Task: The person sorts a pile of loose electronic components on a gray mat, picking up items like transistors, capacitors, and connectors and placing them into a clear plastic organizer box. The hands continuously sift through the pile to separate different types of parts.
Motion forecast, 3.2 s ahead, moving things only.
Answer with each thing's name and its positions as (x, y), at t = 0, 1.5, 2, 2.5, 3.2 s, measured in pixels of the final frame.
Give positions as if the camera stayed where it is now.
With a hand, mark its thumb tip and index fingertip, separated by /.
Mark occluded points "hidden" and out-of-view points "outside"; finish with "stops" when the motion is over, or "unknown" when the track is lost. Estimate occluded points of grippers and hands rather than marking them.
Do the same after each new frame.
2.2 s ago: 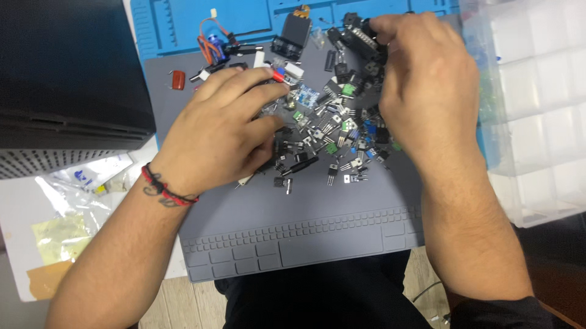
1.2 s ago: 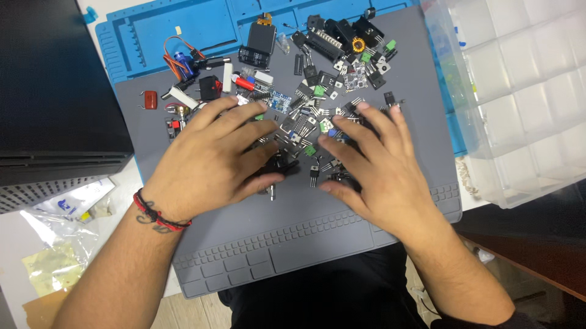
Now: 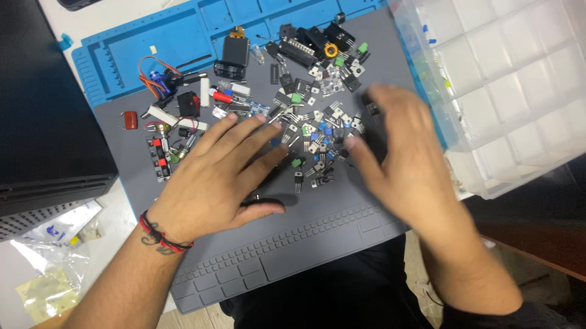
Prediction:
left hand: (286, 211)/(283, 148) (281, 219)/(265, 179) (279, 219)/(264, 178) (276, 215)/(260, 175) (279, 222)/(278, 172)
right hand: (349, 140)/(367, 92) (385, 77)/(364, 51) unknown

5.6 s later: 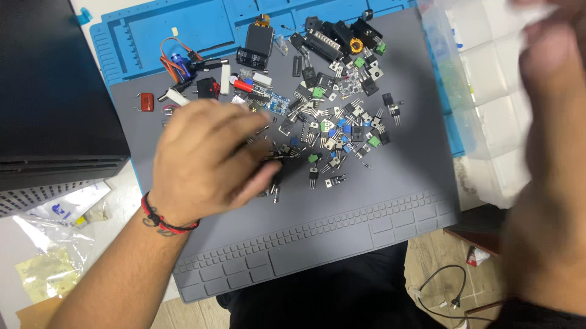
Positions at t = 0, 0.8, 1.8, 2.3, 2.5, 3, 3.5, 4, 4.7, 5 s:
black IC chip: (303, 92) (303, 92) (303, 92) (303, 92) (303, 92) (303, 92) (304, 94) (305, 96) (314, 71) (312, 80)
left hand: (278, 166)/(261, 147) (254, 121)/(251, 105) (234, 112)/(240, 94) (234, 115)/(240, 104) (235, 118)/(242, 106) (234, 110)/(239, 92) (239, 131)/(261, 103) (245, 125)/(264, 106) (243, 123)/(254, 101) (243, 123)/(253, 100)

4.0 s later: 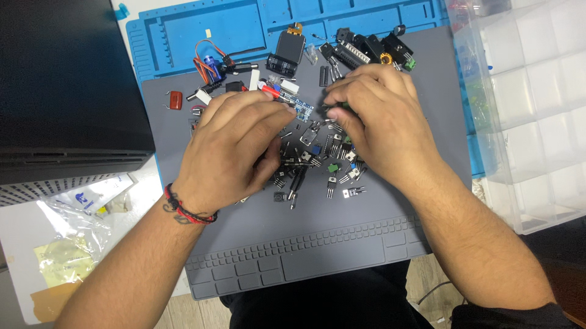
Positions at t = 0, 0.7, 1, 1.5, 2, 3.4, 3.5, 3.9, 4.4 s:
black IC chip: (331, 108) (344, 85) (340, 94) (332, 94) hidden hidden hidden hidden hidden
left hand: (272, 134)/(292, 117) (270, 131)/(284, 111) (270, 131)/(282, 110) (256, 122)/(267, 101) (276, 149)/(281, 124) (279, 145)/(263, 160) (277, 142)/(264, 150) (252, 119)/(278, 106) (303, 202)/(292, 176)
right hand: (329, 113)/(329, 101) (345, 92)/(354, 80) (335, 100)/(341, 88) (333, 99)/(336, 90) (319, 116)/(323, 103) (317, 140)/(319, 133) (317, 140)/(318, 134) (317, 142)/(307, 137) (348, 111)/(336, 109)

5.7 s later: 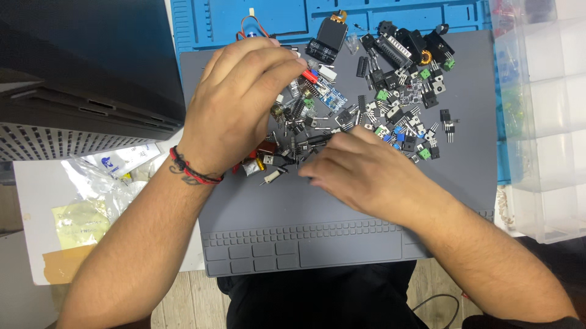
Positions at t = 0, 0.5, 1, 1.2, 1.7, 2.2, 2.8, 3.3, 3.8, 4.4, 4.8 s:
left hand: (272, 72)/(301, 65) (255, 79)/(289, 50) (325, 151)/(325, 127) (325, 142)/(318, 130) (338, 143)/(324, 137) (334, 135)/(316, 144) (332, 138)/(312, 151) (317, 137)/(311, 151) (335, 139)/(318, 151) (332, 154)/(326, 132) (328, 143)/(317, 136)
right hand: (313, 178)/(308, 172) (355, 125)/(357, 96) (363, 119)/(364, 101) (343, 138)/(341, 119) (336, 147)/(341, 141) (340, 143)/(350, 144) (342, 139)/(346, 140) (339, 147)/(341, 153) (350, 141)/(348, 147) (420, 85)/(415, 85) (389, 99)/(397, 96)

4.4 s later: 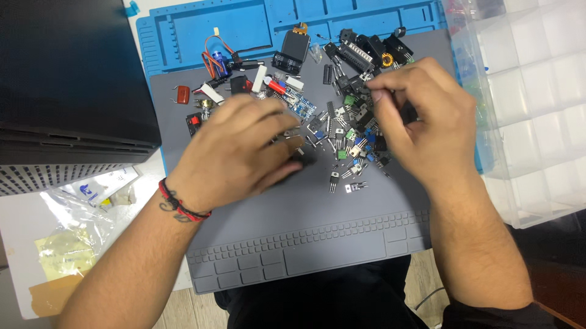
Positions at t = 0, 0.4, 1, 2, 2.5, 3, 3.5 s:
left hand: (304, 161)/(296, 141) (301, 151)/(289, 145) (289, 137)/(289, 137) (259, 127)/(277, 120) (272, 145)/(268, 149) (274, 132)/(265, 150) (275, 122)/(287, 123)
right hand: (380, 88)/(374, 89) (354, 104)/(361, 101) (364, 101)/(350, 99) (374, 103)/(345, 102) (373, 101)/(351, 103) (368, 100)/(362, 95) (364, 101)/(364, 87)

